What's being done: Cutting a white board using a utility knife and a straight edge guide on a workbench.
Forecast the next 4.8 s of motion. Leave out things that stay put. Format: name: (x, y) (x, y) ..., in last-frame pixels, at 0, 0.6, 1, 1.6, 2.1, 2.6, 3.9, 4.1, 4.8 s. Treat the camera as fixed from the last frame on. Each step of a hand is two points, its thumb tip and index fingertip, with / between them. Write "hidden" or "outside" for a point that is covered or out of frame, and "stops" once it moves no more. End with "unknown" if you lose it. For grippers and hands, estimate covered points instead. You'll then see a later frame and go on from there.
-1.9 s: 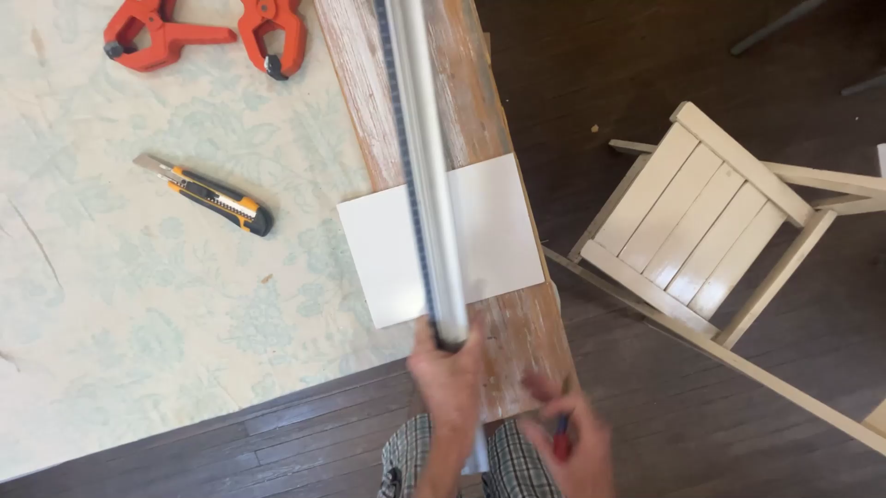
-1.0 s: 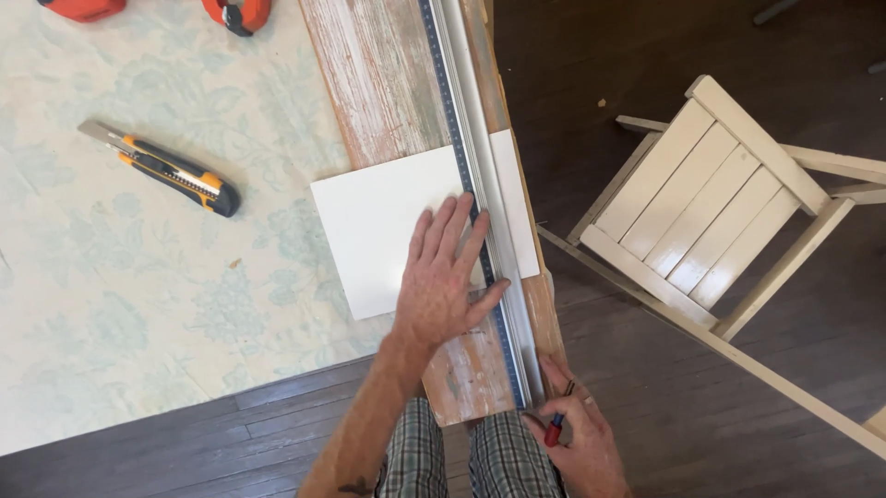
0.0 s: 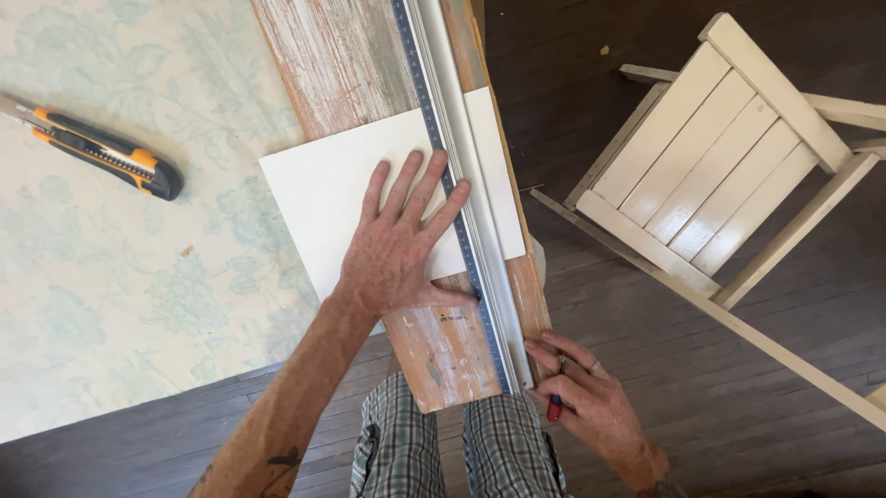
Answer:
long aluminium straight edge ruler: (454, 138) (450, 144) (440, 116) outside outside outside outside (459, 118) (460, 147)
red and blue screwdriver: (558, 394) (558, 393) (489, 300) (165, 120) stops
orange spring clamp: outside outside outside outside outside (698, 333) (607, 344) (587, 392) (572, 395)
left hand: (479, 313)/(469, 183) (480, 315)/(467, 186) (489, 308)/(478, 181) (497, 309)/(485, 178) (493, 272)/(471, 170) (488, 256)/(457, 143) (485, 251)/(449, 135) (484, 252)/(447, 138) (483, 261)/(446, 142)
right hand: (533, 393)/(545, 397) (537, 392)/(547, 399) (473, 298)/(466, 265) outside outside (685, 361)/(684, 344) (554, 379)/(576, 313) (546, 407)/(566, 357) (540, 399)/(562, 355)

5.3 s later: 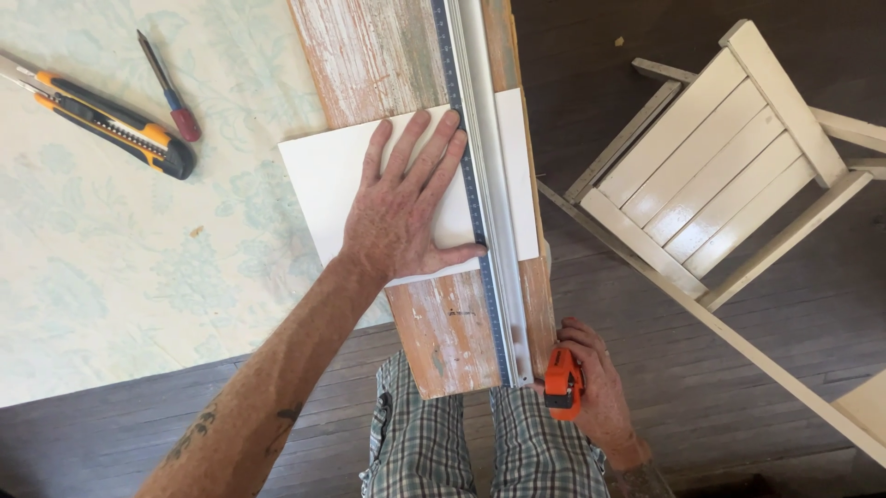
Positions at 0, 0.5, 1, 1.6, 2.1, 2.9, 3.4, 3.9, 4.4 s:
long aluminium straight edge ruler: (480, 138) (482, 139) (482, 142) (481, 143) (480, 138) (480, 140) (493, 86) stops
orange spring clamp: (562, 383) (561, 383) (562, 382) (561, 379) (561, 379) (563, 378) (563, 274) (563, 152) (564, 4)
left hand: (491, 253)/(463, 132) (490, 254)/(462, 133) (491, 252)/(463, 133) (492, 251)/(462, 132) (491, 254)/(461, 132) (494, 254)/(462, 131) (503, 246)/(481, 125) stops

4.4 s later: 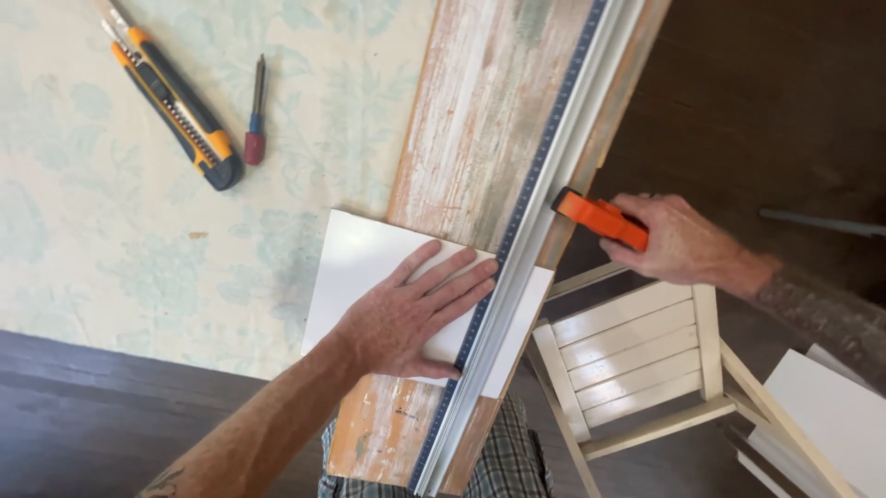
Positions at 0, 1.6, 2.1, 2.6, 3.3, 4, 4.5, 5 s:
orange spring clamp: hidden (631, 476) outside outside (400, 483) (403, 481) outside outside
right hand: (602, 248)/(616, 240) (570, 484)/(629, 448) unknown

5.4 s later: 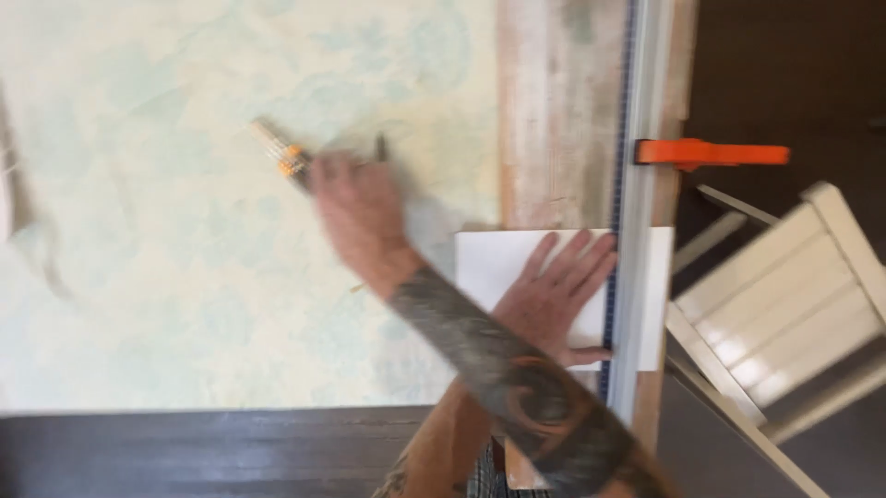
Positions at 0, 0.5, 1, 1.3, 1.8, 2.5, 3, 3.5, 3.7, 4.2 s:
black and yellow utility knife: (305, 170) (669, 332) (642, 316) (644, 317) (647, 438) (711, 450) (710, 414) (730, 411) (721, 412) (672, 459)
right hand: (321, 196)/(318, 160) (648, 357)/(689, 307) (635, 345)/(664, 298) (634, 347)/(661, 297) (640, 455)/(661, 416) (689, 464)/(699, 436) (694, 413)/(749, 401) (708, 411)/(742, 396) (701, 413)/(737, 395) (655, 473)/(669, 425)

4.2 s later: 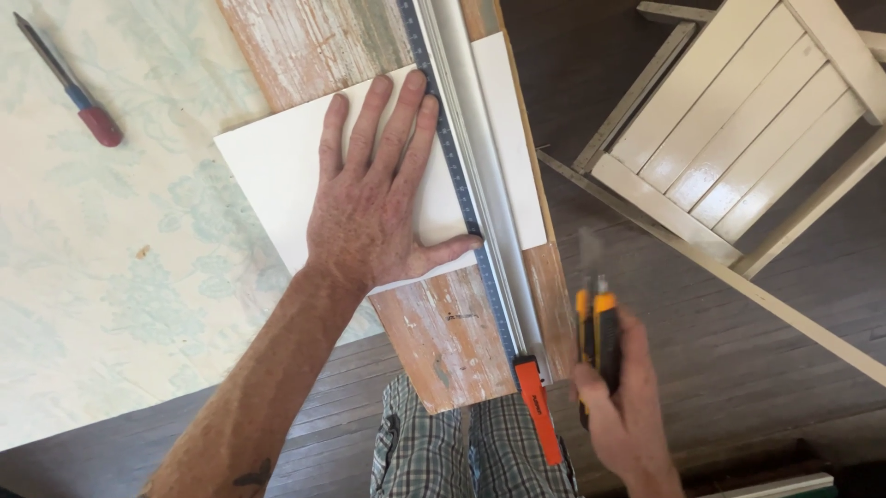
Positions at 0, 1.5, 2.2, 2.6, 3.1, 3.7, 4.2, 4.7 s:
black and yellow utility knife: (598, 339) (534, 222) (514, 158) (402, 53) (250, 57) (184, 68) (628, 295) (594, 300)
left hand: (489, 243)/(434, 100) (483, 242)/(434, 98) (485, 233)/(436, 97) (473, 229)/(444, 119) (473, 204)/(459, 138) (472, 241)/(456, 160) (478, 240)/(445, 121) (480, 245)/(446, 113)
right hand: (575, 361)/(591, 302) (537, 249)/(541, 188) (508, 181)/(524, 124) (401, 105)/outside (296, 94)/(191, 17) (240, 92)/(166, 5) (637, 304)/(622, 261) (578, 318)/(617, 254)

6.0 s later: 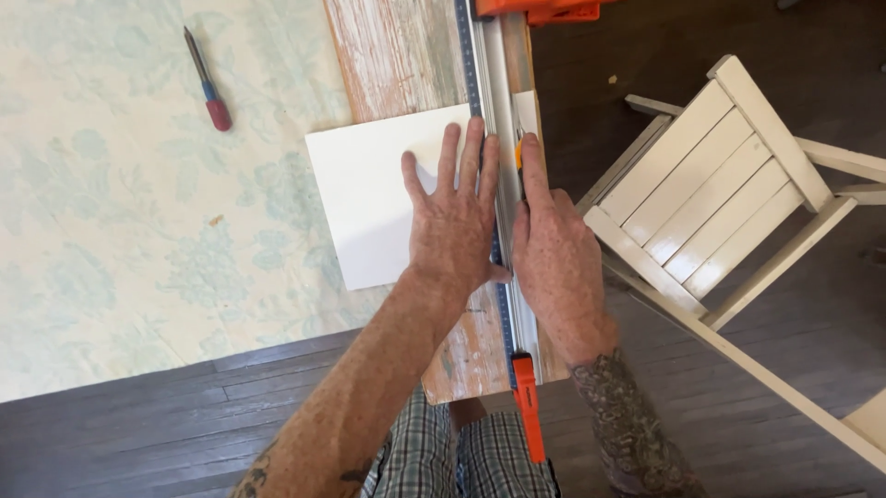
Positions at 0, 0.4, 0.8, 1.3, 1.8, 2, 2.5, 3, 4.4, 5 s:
black and yellow utility knife: (523, 173) (520, 181) (525, 216) (531, 271) (538, 326) (540, 333) (523, 175) (517, 172) (547, 349) (517, 176)
right hand: (521, 210)/(530, 136) (520, 218)/(529, 145) (526, 252)/(535, 184) (531, 308)/(542, 244) (535, 363)/(549, 302) (536, 366)/(551, 304) (519, 204)/(533, 132) (515, 206)/(521, 135) (541, 372)/(561, 315) (514, 207)/(529, 134)

